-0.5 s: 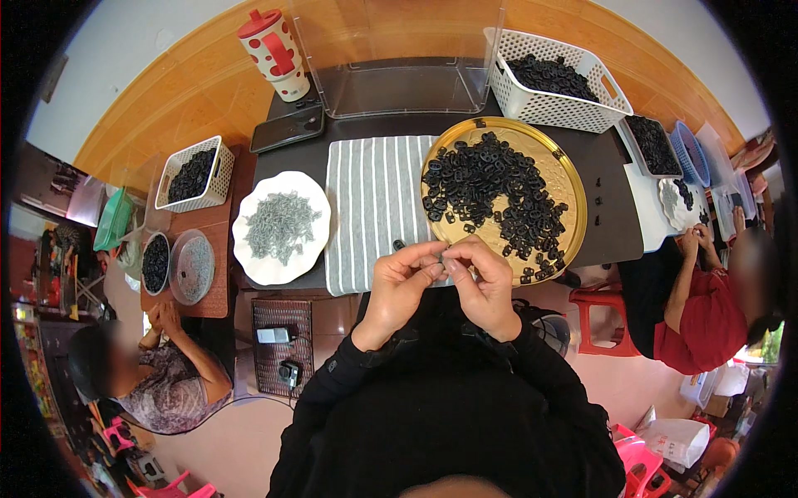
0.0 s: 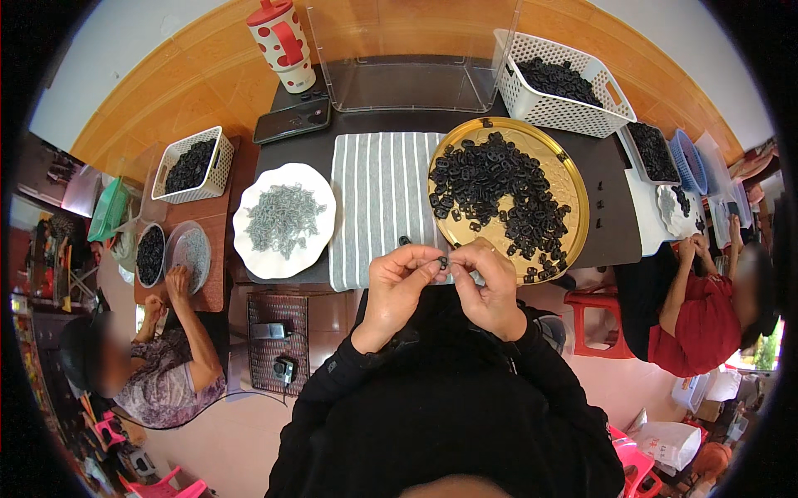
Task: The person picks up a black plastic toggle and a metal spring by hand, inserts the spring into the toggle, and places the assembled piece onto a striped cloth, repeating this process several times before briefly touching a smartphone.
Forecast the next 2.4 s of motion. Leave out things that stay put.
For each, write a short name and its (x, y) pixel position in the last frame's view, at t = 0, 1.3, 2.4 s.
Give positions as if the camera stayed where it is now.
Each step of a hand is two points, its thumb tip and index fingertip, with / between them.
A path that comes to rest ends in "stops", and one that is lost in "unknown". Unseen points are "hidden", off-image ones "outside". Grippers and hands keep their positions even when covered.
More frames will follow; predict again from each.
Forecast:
black plastic toggle: (443, 263) (439, 262) (381, 273)
left hand: (435, 264)/(442, 254) (434, 263)/(440, 252) (377, 274)/(382, 268)
right hand: (458, 267)/(457, 257) (448, 273)/(453, 258) (413, 251)/(407, 242)

